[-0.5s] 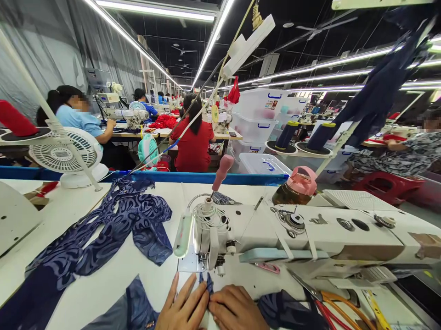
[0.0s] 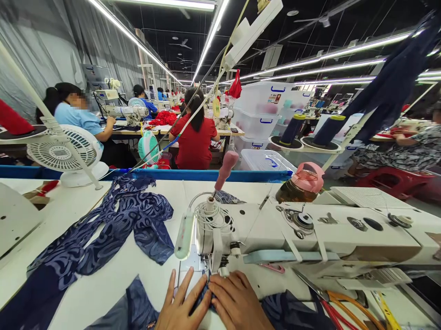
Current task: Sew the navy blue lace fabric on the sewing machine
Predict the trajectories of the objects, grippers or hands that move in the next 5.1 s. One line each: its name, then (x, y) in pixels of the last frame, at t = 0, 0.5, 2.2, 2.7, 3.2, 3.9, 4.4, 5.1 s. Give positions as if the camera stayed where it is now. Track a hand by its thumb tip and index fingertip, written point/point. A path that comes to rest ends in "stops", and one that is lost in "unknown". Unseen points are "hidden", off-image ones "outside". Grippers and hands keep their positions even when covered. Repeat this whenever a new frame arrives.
navy sheer lace band piece: (203, 295) (160, 316) (180, 275) (180, 275) (180, 275) (180, 275) (180, 275) (134, 301)
navy patterned lace cup: (154, 238) (154, 238) (153, 246) outside outside outside (188, 301) (192, 302)
navy patterned lace cup: (105, 247) (105, 247) (104, 247) (96, 282) outside (82, 318) (97, 316) (97, 316)
right hand: (215, 295)/(208, 286) (209, 309)/(194, 305) unknown

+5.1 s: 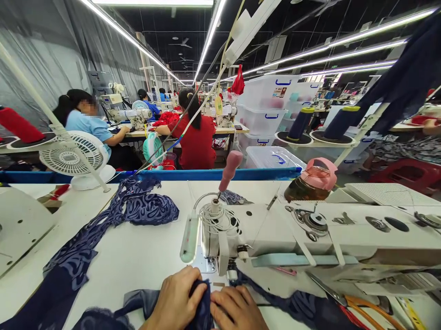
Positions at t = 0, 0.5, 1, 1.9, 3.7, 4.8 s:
navy sheer lace band piece: (143, 301) (140, 301) (142, 302) (154, 279) (216, 314) (218, 314)
navy patterned lace cup: (201, 304) (200, 303) (202, 306) (206, 286) (181, 277) (176, 261)
left hand: (198, 282)/(199, 288) (197, 278)/(198, 283) (196, 279)/(198, 279) (205, 280)/(212, 269) (181, 296)/(198, 289) (203, 275)/(212, 270)
right hand: outside/(213, 308) (208, 317)/(213, 307) (215, 295)/(208, 280) (230, 281)/(226, 287) unknown

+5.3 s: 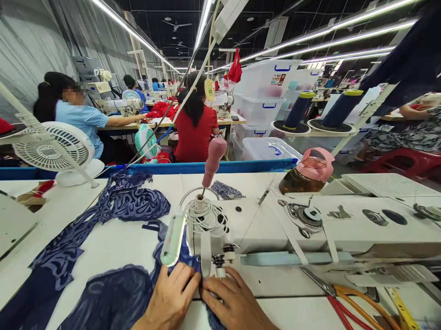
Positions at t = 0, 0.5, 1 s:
navy sheer lace band piece: (212, 317) (208, 309) (204, 313)

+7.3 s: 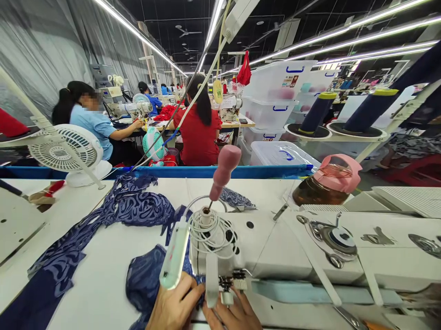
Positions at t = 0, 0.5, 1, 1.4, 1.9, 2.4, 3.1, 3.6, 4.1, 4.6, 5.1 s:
navy sheer lace band piece: (141, 321) (130, 310) (196, 282) (192, 274) (126, 319) (121, 319) (121, 311) (119, 317) outside (112, 323) (108, 322)
navy patterned lace cup: (178, 225) (179, 219) (179, 221) (184, 243) (180, 217) (179, 218) (179, 218) (179, 216) (176, 221) (176, 218) (175, 218)
navy patterned lace cup: (146, 277) (152, 261) (146, 276) (139, 278) (142, 280) (141, 278) (143, 275) (144, 273) (143, 276) (144, 274) (144, 272)
left hand: (188, 293)/(202, 285) (191, 286)/(202, 283) (188, 299)/(193, 307) (173, 269)/(175, 270) (194, 281)/(202, 277) (191, 285)/(200, 283) (191, 289)/(204, 282) (195, 279)/(202, 278) (195, 279)/(200, 283) (194, 281)/(201, 285) (196, 277)/(201, 277)
right hand: (210, 308)/(204, 307) (207, 314)/(200, 295) (217, 290)/(207, 287) (214, 281)/(210, 286) (221, 284)/(212, 285) (209, 305)/(204, 298) (214, 304)/(204, 296) (214, 303)/(209, 299) (217, 300)/(200, 289) (217, 304)/(202, 287) (219, 301)/(202, 290)

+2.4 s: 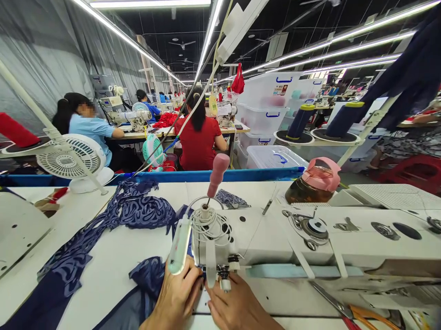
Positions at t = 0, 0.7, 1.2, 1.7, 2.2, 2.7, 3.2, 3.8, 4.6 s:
navy sheer lace band piece: (131, 310) (131, 303) (129, 307) (108, 328) (123, 314) (119, 313) (120, 315) (116, 314) (112, 318)
left hand: (194, 278)/(202, 277) (194, 283)/(206, 276) (198, 273)/(203, 272) (197, 273)/(201, 277) (197, 276)/(202, 279) (198, 272)/(202, 272) (197, 273)/(203, 277) (198, 270)/(201, 277) (188, 285)/(205, 277)
right hand: (210, 297)/(206, 291) (215, 296)/(206, 289) (215, 294)/(210, 291) (218, 292)/(202, 282) (218, 295)/(204, 281) (219, 292)/(203, 282) (215, 294)/(203, 279) (221, 293)/(204, 280) (222, 285)/(204, 276)

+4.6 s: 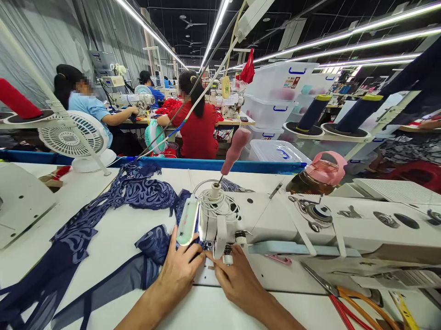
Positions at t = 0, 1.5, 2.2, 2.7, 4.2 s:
navy sheer lace band piece: (121, 282) (131, 271) (151, 269) (132, 270) (124, 273)
navy patterned lace cup: (154, 242) (152, 237) (159, 229) (165, 223) (164, 224)
left hand: (190, 260)/(206, 254) (192, 244)/(194, 248) (148, 232)/(170, 215) (197, 247)/(201, 250) (200, 246)/(198, 252)
right hand: (223, 261)/(206, 252) (226, 260)/(216, 259) (225, 262)/(212, 256) (224, 262)/(215, 265) (220, 261)/(205, 248)

